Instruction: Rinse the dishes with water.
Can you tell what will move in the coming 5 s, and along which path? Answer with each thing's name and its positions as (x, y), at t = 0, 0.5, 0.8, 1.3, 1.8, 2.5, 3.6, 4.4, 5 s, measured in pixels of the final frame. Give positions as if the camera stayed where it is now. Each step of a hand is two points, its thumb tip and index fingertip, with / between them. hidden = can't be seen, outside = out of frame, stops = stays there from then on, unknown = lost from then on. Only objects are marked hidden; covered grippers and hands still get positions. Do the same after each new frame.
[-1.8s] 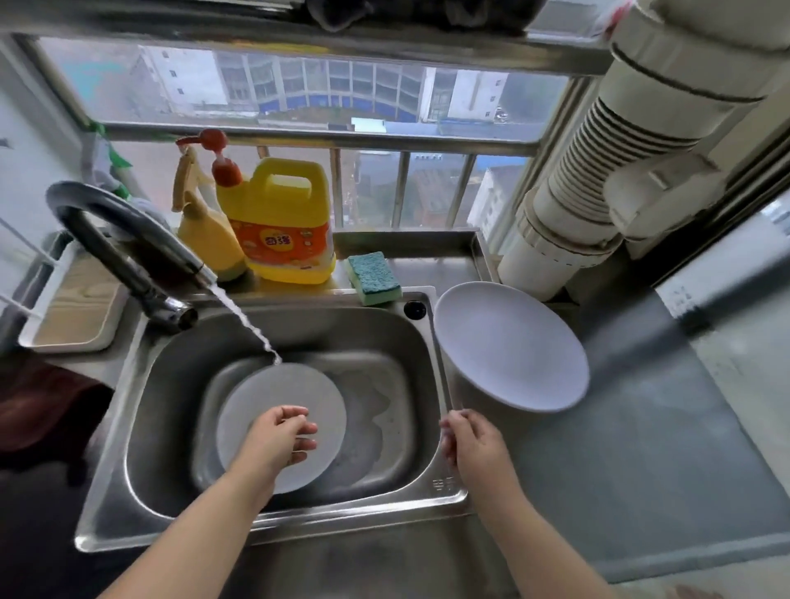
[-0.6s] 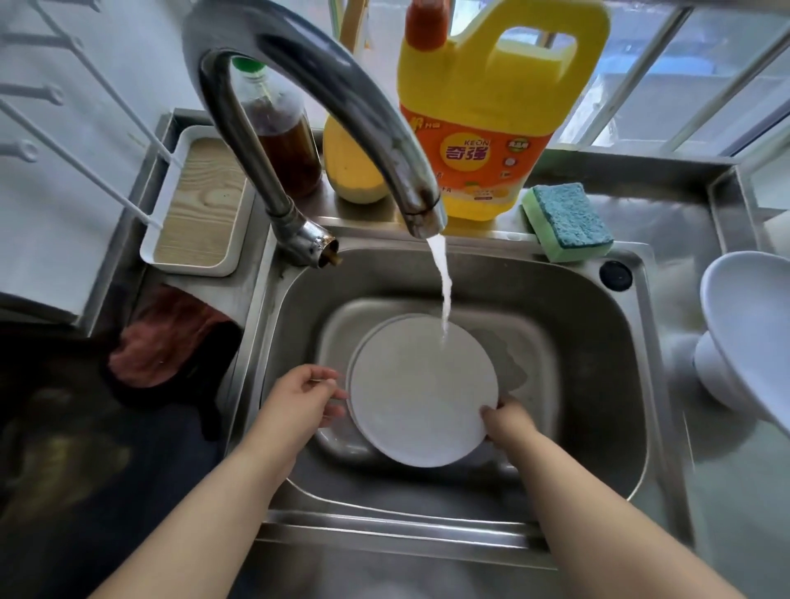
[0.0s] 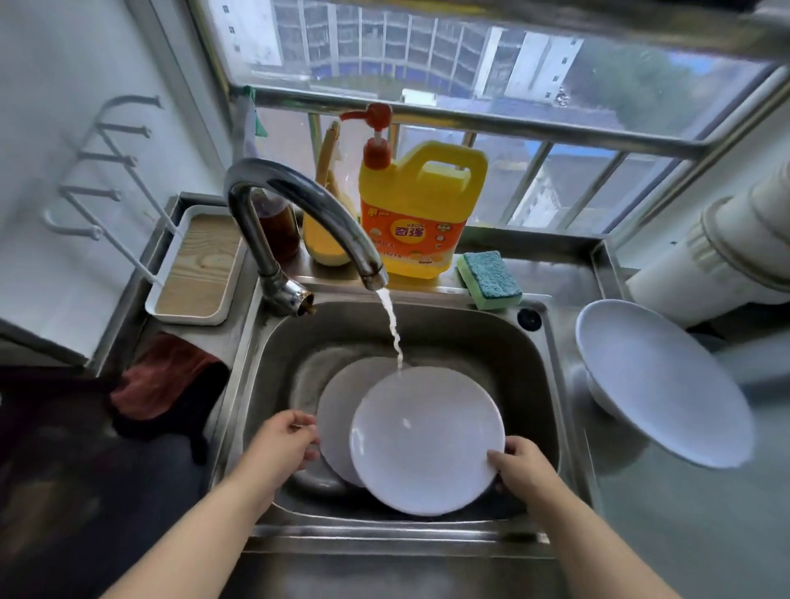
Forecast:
white round plate: (427, 440) (442, 412) (429, 408) (439, 390) (447, 361) (367, 384) (462, 393) (429, 393) (406, 378)
left hand: (311, 429)/(316, 427) (347, 408)/(362, 419) (366, 417)/(370, 411) (368, 422)/(374, 410) (376, 395)/(376, 374) (311, 396)/(316, 383) (375, 421)/(388, 414) (347, 377)/(357, 372) (346, 414)/(346, 384)
right hand: (488, 452)/(484, 446) (498, 448)/(495, 447) (484, 452)/(479, 449) (493, 433)/(491, 422) (493, 418)/(496, 403) (422, 424)/(416, 425) (517, 406)/(515, 400) (460, 444)/(461, 428) (457, 429)/(451, 428)

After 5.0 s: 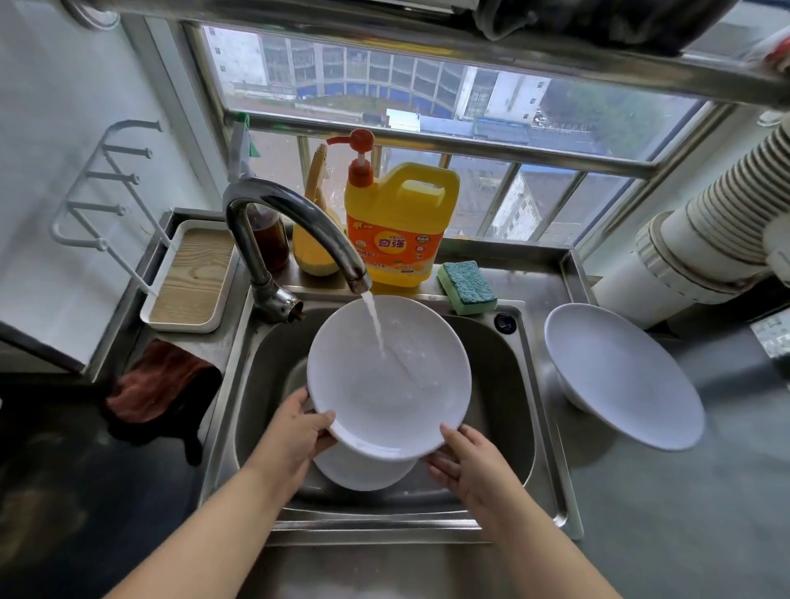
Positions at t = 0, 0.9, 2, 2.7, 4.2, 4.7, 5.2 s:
white round plate: (389, 377) (414, 403) (395, 370) (416, 353) (384, 395) (400, 401) (389, 378)
left hand: (334, 413)/(333, 386) (332, 413)/(321, 399) (347, 379)/(359, 366) (368, 354)/(382, 341) (311, 387)/(326, 374) (329, 410)/(344, 413) (341, 389)/(358, 383)
right hand: (437, 424)/(432, 424) (448, 420)/(447, 409) (459, 421)/(449, 420) (454, 414)/(448, 409) (464, 384)/(441, 382) (450, 403)/(440, 398) (387, 412)/(394, 387)

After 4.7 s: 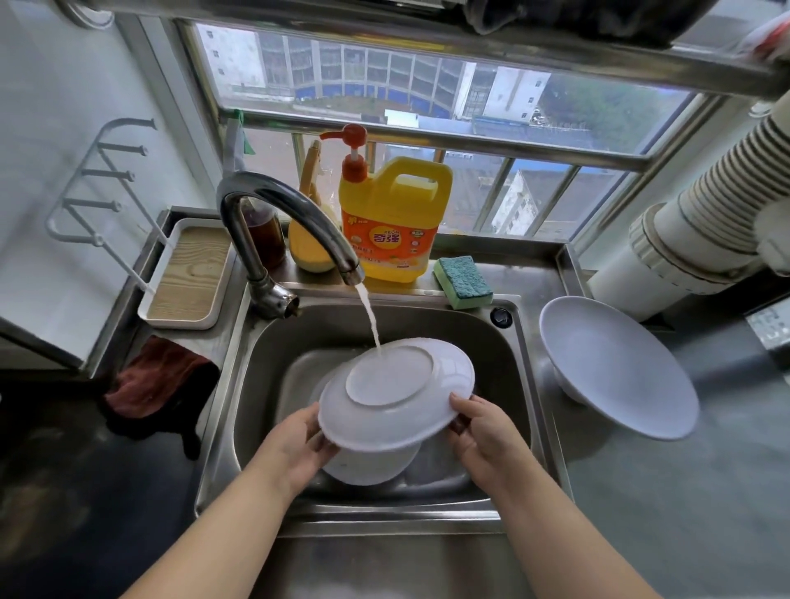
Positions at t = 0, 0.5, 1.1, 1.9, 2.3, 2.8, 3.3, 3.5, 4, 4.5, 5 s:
white round plate: (396, 394) (387, 370) (370, 384) (418, 374) (416, 392) (405, 376) (385, 384) (422, 386) (475, 376) (618, 361) (599, 364)
left hand: (326, 403)/(341, 407) (337, 382)/(354, 376) (293, 388)/(311, 376) (319, 389)/(331, 389) (348, 413)/(353, 418) (337, 401)/(340, 391) (316, 381)/(323, 388) (320, 400)/(321, 399) (351, 404)/(357, 403) (422, 391)/(433, 396) (443, 394)/(453, 398)
right hand: (446, 395)/(436, 391) (383, 404)/(389, 379) (436, 381)/(414, 382) (437, 395)/(426, 403) (439, 490)/(419, 457) (482, 413)/(482, 391) (447, 408)/(449, 404) (481, 379)/(485, 374) (518, 379)/(523, 344) (719, 417)/(708, 410) (696, 411)/(692, 418)

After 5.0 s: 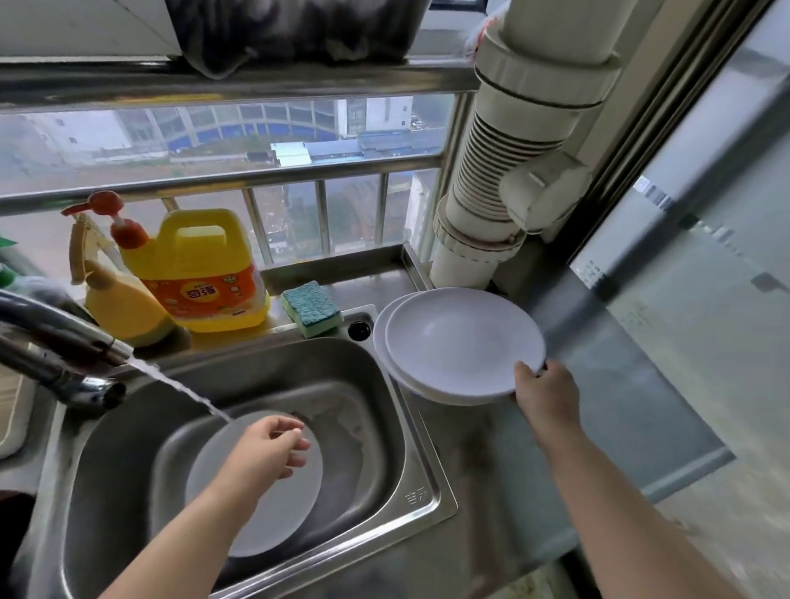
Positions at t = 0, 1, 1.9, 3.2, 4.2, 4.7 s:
white round plate: (465, 342) (495, 338) stops
white round plate: (254, 484) (254, 484) (252, 480) (222, 410) (247, 440) (262, 418)
left hand: (293, 432)/(304, 432) (179, 487)/(188, 481) (134, 512)/(141, 504) (141, 475)/(143, 455) (157, 488)/(172, 480) (216, 479)/(219, 465)
right hand: (518, 365)/(522, 371) (306, 466)/(320, 459) (308, 461)/(308, 464) (280, 446)/(277, 430) (307, 439)/(305, 436) (289, 450)/(297, 432)

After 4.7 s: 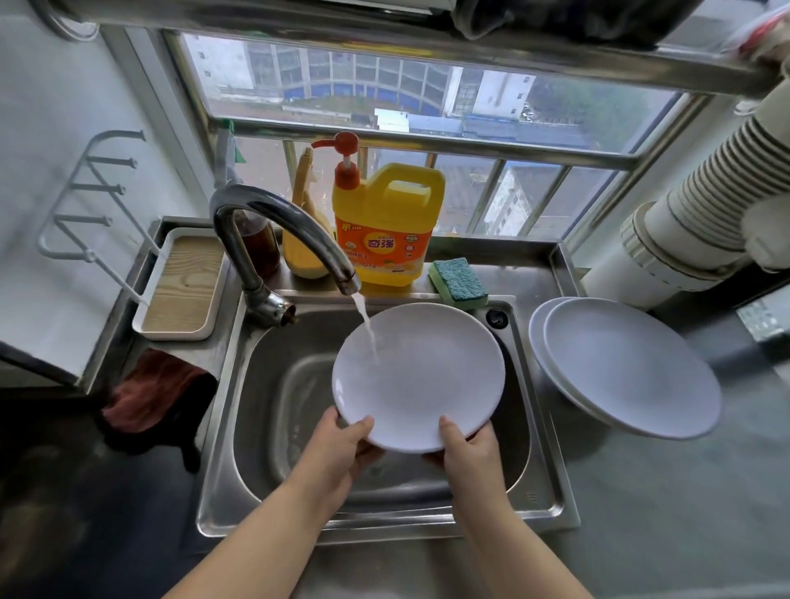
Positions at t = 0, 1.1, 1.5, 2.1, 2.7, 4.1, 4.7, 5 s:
white round plate: (418, 377) (378, 384) (381, 389) (373, 383) (377, 391) (369, 376) (392, 368) (399, 368)
left hand: (370, 417)/(368, 405) (328, 419)/(335, 416) (321, 422)/(324, 401) (307, 388)/(307, 363) (302, 394)/(311, 389) (318, 393)/(320, 383) (353, 391)/(351, 371) (373, 403)/(369, 379)
right hand: (442, 415)/(450, 400) (395, 446)/(398, 421) (415, 430)/(417, 429) (429, 425)/(423, 415) (443, 410)/(435, 411) (458, 411)/(470, 382) (438, 423)/(423, 414) (446, 415)/(431, 401)

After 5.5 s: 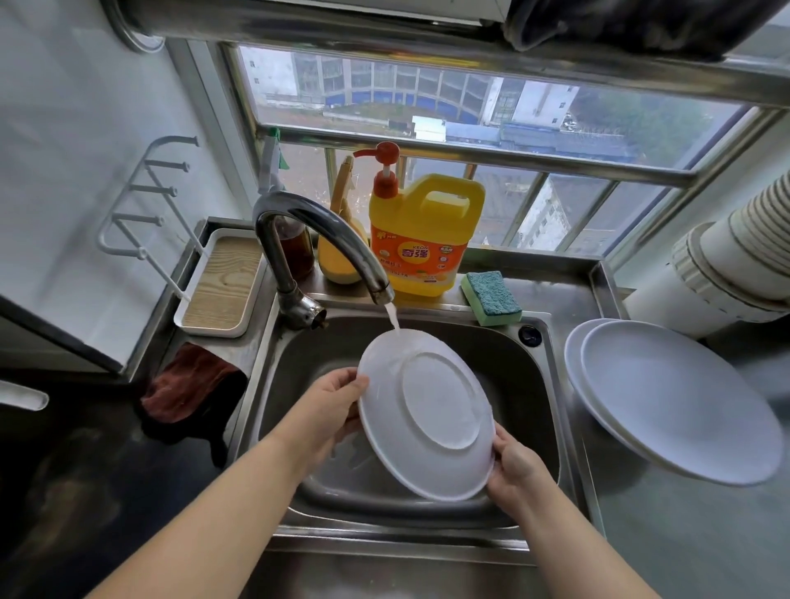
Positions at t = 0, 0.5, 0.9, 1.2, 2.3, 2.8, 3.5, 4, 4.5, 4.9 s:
white round plate: (426, 414) (394, 385) (382, 391) (379, 404) (436, 412) (390, 385) (403, 387) (419, 392) (446, 401) (451, 398)
left hand: (369, 376)/(381, 377) (343, 394)/(348, 385) (333, 422)/(336, 396) (314, 383)/(328, 374) (353, 394)/(353, 393) (327, 419)/(342, 422) (333, 386)/(346, 367) (345, 391)/(356, 376) (319, 353)/(325, 356) (319, 304)/(324, 329)
right hand: (486, 429)/(472, 416) (458, 432)/(441, 429) (450, 421)/(436, 404) (454, 414)/(439, 392) (479, 404)/(478, 403) (416, 382)/(421, 371) (464, 408)/(453, 411) (485, 421)/(465, 418) (513, 418)/(500, 411) (515, 419)/(500, 409)

